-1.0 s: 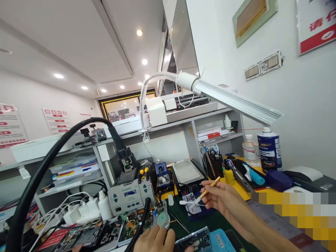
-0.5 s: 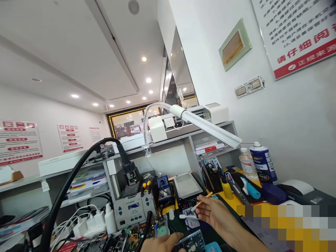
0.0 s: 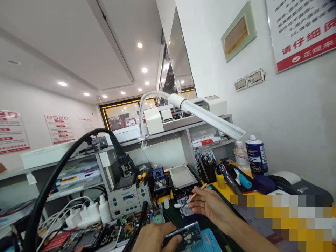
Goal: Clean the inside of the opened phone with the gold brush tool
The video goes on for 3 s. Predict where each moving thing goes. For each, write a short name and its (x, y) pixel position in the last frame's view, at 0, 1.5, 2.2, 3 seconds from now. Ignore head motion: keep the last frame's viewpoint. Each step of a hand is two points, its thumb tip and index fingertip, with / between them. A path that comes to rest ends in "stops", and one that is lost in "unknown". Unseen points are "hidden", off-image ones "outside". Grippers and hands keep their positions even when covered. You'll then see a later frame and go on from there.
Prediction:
gold brush tool: (196, 194) (193, 198) (190, 202) (193, 196)
right hand: (192, 187)/(189, 189) (186, 195)/(188, 199) (183, 197)/(185, 202) (186, 191)/(187, 196)

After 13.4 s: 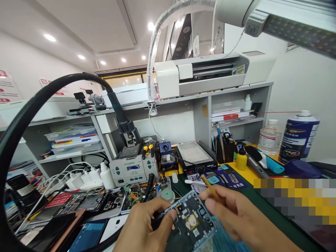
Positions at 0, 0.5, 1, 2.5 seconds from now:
gold brush tool: (211, 189) (227, 201) (223, 198) (215, 200)
opened blue phone: (186, 225) (197, 230) (200, 234) (198, 244)
left hand: (178, 206)/(175, 225) (186, 212)/(182, 230) (189, 214)/(184, 233) (188, 219)/(182, 240)
right hand: (206, 192)/(205, 206) (218, 190)/(210, 204) (216, 191)/(211, 207) (213, 191)/(213, 208)

